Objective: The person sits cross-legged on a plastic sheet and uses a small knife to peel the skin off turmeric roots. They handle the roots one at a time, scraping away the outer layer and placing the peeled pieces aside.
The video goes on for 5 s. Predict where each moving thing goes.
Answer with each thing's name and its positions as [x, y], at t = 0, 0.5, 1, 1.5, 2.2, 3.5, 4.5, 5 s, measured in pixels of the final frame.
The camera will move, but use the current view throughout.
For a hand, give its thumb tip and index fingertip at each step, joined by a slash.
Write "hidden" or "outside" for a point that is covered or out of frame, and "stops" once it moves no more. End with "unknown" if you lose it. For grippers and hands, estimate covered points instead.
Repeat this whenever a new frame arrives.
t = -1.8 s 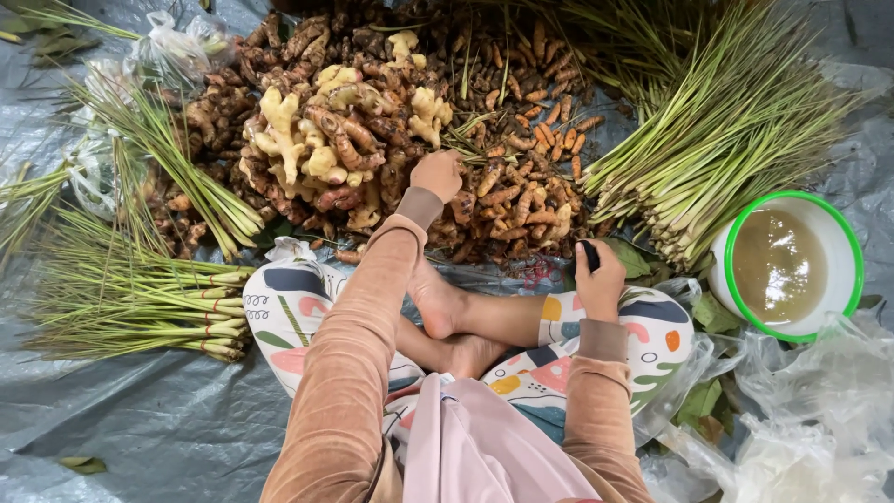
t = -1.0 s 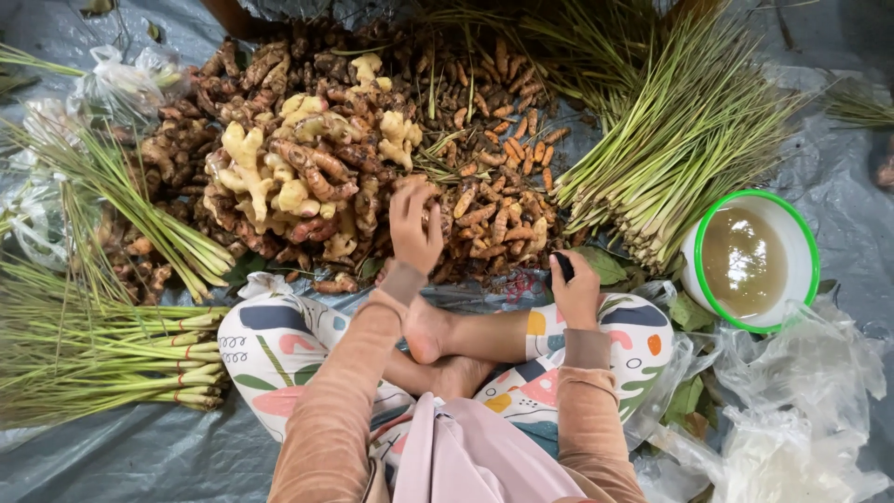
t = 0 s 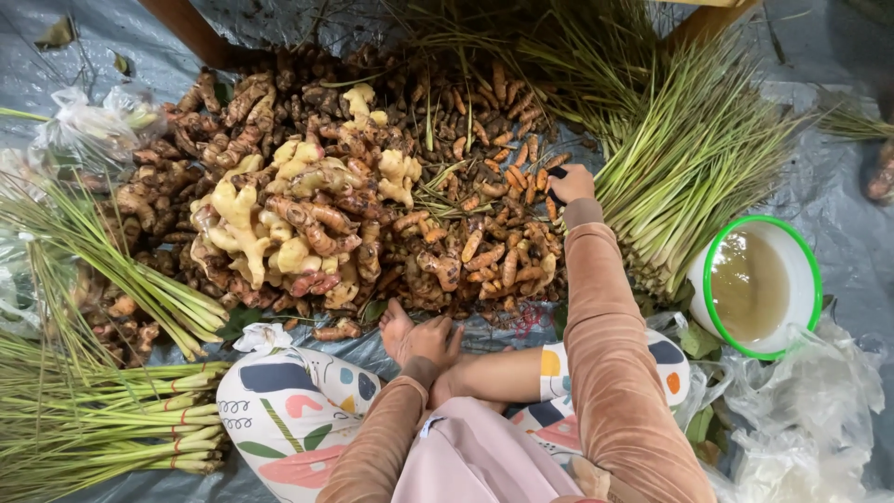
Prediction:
small black scraping tool: [556, 176] [537, 173] [537, 178] [540, 178] [548, 196] [565, 180] [539, 199] [540, 197]
right hand: [547, 180]/[551, 176] [535, 182]/[544, 173] [531, 184]/[540, 179] [532, 183]/[544, 180] [536, 192]/[547, 193] [550, 164]/[564, 172] [534, 212]/[537, 199] [533, 206]/[536, 196]

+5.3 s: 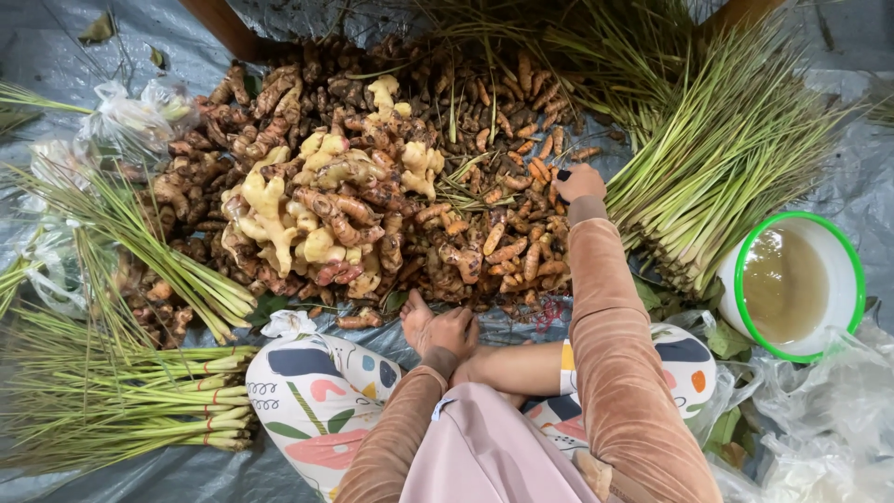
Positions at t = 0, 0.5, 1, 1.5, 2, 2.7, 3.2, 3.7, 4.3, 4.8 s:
small black scraping tool: [563, 175] [586, 177] [580, 334] [566, 399] [581, 388] [530, 419] [550, 438] [551, 414] [524, 420] [559, 364]
orange turmeric root: hidden [580, 161] [557, 312] [502, 354] [517, 380] [486, 420] [488, 374] [507, 405] [500, 363] [491, 332]
left hand: [475, 318]/[468, 324] [478, 324]/[468, 325] [487, 337]/[496, 333] [490, 361]/[496, 342] [501, 394]/[501, 370] [492, 424]/[499, 410] [490, 392]/[497, 375] [501, 419]/[501, 401] [484, 380]/[491, 363] [475, 342]/[474, 322]
right hand: [554, 180]/[567, 173] [577, 169]/[590, 165] [559, 320]/[569, 305] [565, 376]/[563, 357] [605, 372]/[571, 357] [496, 411]/[500, 408] [531, 434]/[526, 404] [584, 404]/[549, 384] [541, 408]/[518, 367] [576, 338]/[560, 328]

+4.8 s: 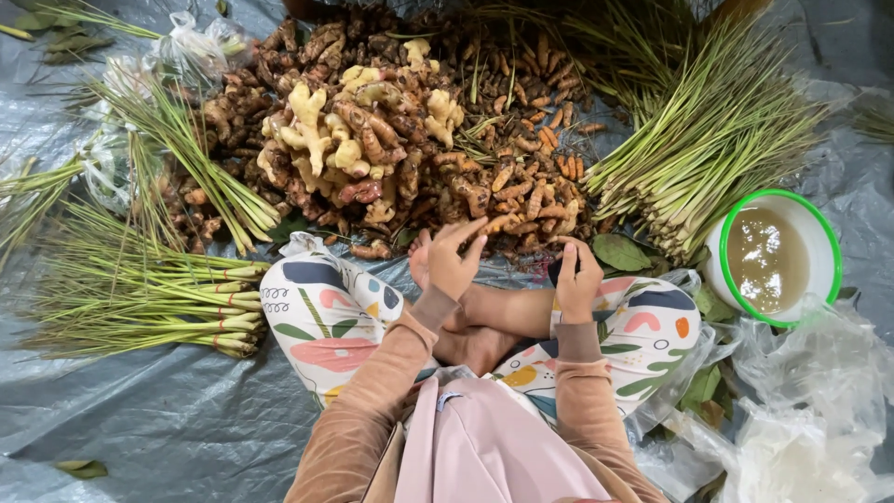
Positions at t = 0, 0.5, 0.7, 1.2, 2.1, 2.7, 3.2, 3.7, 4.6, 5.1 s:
small black scraping tool: [556, 268] [571, 267] [573, 262] [626, 215] [608, 169] [598, 142] [539, 265] [496, 272] [525, 283] [522, 294]
long orange turmeric root: hidden hidden hidden hidden hidden [588, 135] [524, 230] [513, 248] [494, 278] [509, 271]
short orange turmeric root: hidden hidden hidden hidden hidden hidden [521, 248] hidden hidden [471, 288]
left hand: [484, 232]/[485, 213] [487, 180]/[491, 169] [493, 187]/[490, 175] [488, 267]/[474, 271] [483, 255]/[468, 262] [487, 261]/[472, 267] [506, 237]/[519, 219] [489, 258]/[498, 257] [491, 278]/[502, 271] [500, 286]/[500, 273]
right hand: [573, 243]/[559, 237] [578, 246]/[569, 241] [577, 244]/[568, 239] [617, 203]/[613, 197] [566, 161]/[566, 152] [581, 143]/[597, 127] [515, 253]/[534, 248] [482, 253]/[471, 251] [523, 265]/[509, 273] [537, 281]/[517, 256]

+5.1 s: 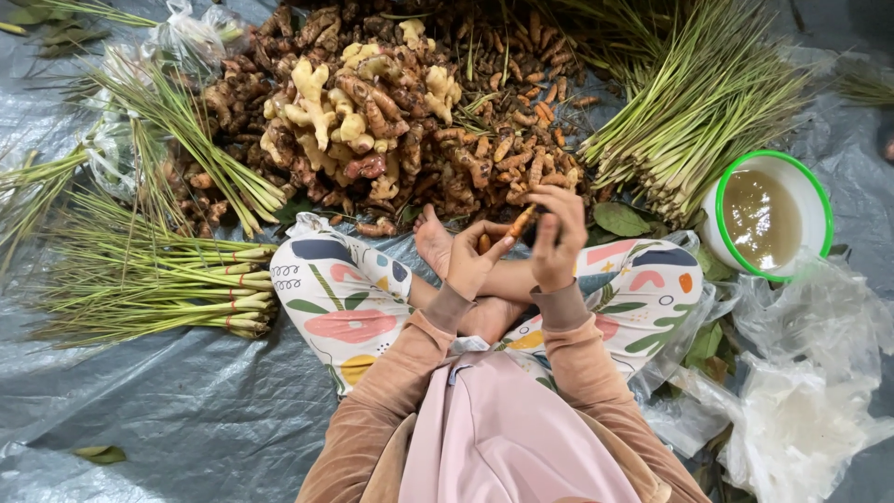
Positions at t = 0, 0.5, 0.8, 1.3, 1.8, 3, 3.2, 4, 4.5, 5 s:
small black scraping tool: [538, 231] [563, 230] [534, 263] [550, 292] [566, 272] [498, 186] [522, 184] [492, 203] [488, 203] [560, 192]
long orange turmeric root: [520, 224] [512, 234] [511, 247] [514, 282] [521, 255] [481, 197] [484, 199] [477, 211] [467, 205] [539, 174]
short orange turmeric root: [483, 243] [474, 243] [485, 251] [484, 289] [492, 260] [460, 205] [456, 199] hidden hidden hidden
left hand: [512, 239]/[511, 227] [500, 243]/[503, 231] [508, 248]/[517, 241] [508, 286]/[519, 277] [515, 254]/[524, 247] [477, 203]/[486, 206] [477, 200]/[482, 197] [476, 204]/[477, 222] [479, 208]/[479, 205] [483, 205]/[486, 205]
right hand: [553, 214]/[531, 195] [583, 199]/[559, 200] [529, 236]/[518, 245] [533, 268]/[524, 269] [545, 250]/[543, 245] [502, 165]/[486, 173] [549, 156]/[529, 159] [484, 188]/[479, 190] [481, 188]/[479, 187] [547, 168]/[545, 166]

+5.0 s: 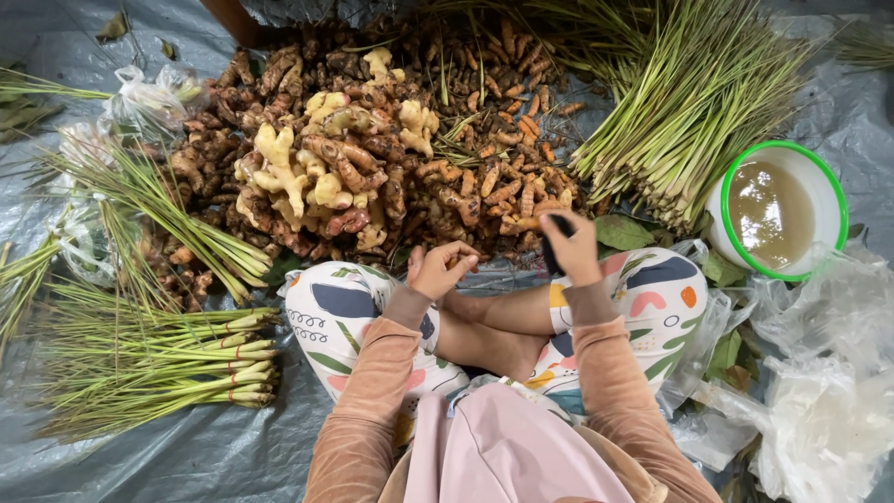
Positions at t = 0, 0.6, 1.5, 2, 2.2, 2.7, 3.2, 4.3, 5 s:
small black scraping tool: [556, 240] [571, 178] [515, 243] [504, 245] [490, 251] [499, 258] [480, 263] [514, 215] [617, 169]
long orange turmeric root: [531, 224] [552, 171] hidden hidden hidden hidden hidden hidden hidden
short orange turmeric root: hidden [472, 270] [469, 249] [468, 255] [468, 253] [481, 269] [469, 260] [524, 192] hidden
left hand: [476, 258]/[479, 257] [472, 269]/[489, 252] [465, 250]/[465, 232] [461, 253]/[460, 236] [462, 250]/[465, 240] [479, 277]/[485, 264] [470, 261]/[480, 255] [458, 246]/[467, 246] [469, 248]/[482, 258]
right hand: [539, 216]/[537, 213] [559, 177]/[560, 177] [534, 217]/[516, 204] [513, 218]/[496, 217] [485, 237]/[479, 222] [493, 241]/[486, 246] [469, 249]/[467, 246] [504, 206]/[512, 203] [602, 162]/[608, 155]

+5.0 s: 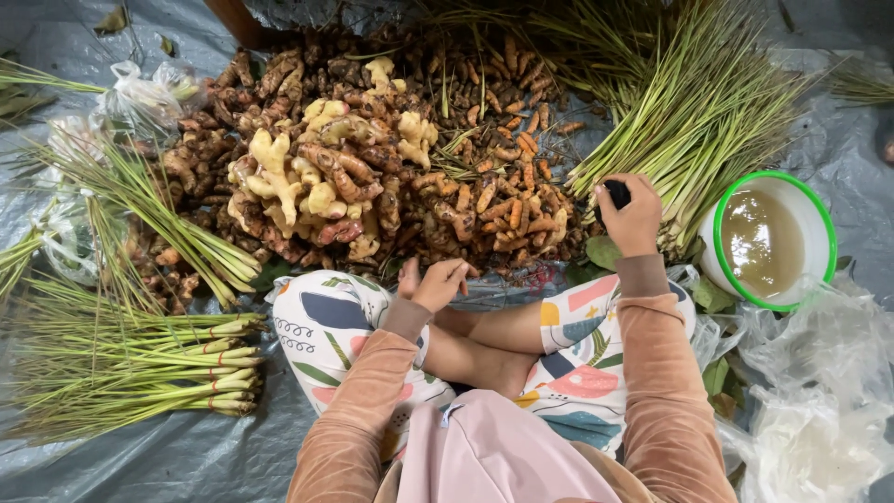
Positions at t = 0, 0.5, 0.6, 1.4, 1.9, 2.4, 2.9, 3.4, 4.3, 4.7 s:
small black scraping tool: [615, 194] [606, 173] [603, 169] [535, 127] [521, 128] [551, 122] [560, 216] [506, 280] stops
slender orange turmeric root: hidden hidden hidden hidden [541, 102] [544, 104] [546, 189] [475, 268] [481, 277] [484, 272]
small orange turmeric root: hidden hidden hidden hidden hidden [535, 116] [528, 208] [455, 274] [449, 273] [444, 269]
left hand: [464, 264]/[476, 275] [491, 277]/[489, 282] [492, 275]/[484, 289] [488, 277]/[481, 283] [488, 273]/[480, 280] [488, 272]/[485, 280] [490, 266]/[503, 262] [479, 277]/[489, 265] [476, 281]/[479, 263] [469, 274]/[475, 269]
right hand: [600, 187]/[607, 180] [596, 166]/[598, 165] [595, 161]/[597, 160] [529, 133]/[532, 128] [519, 137]/[533, 114] [539, 123]/[547, 112] [538, 208]/[539, 188] [482, 265]/[488, 258] [492, 268]/[490, 263] [504, 266]/[497, 258]

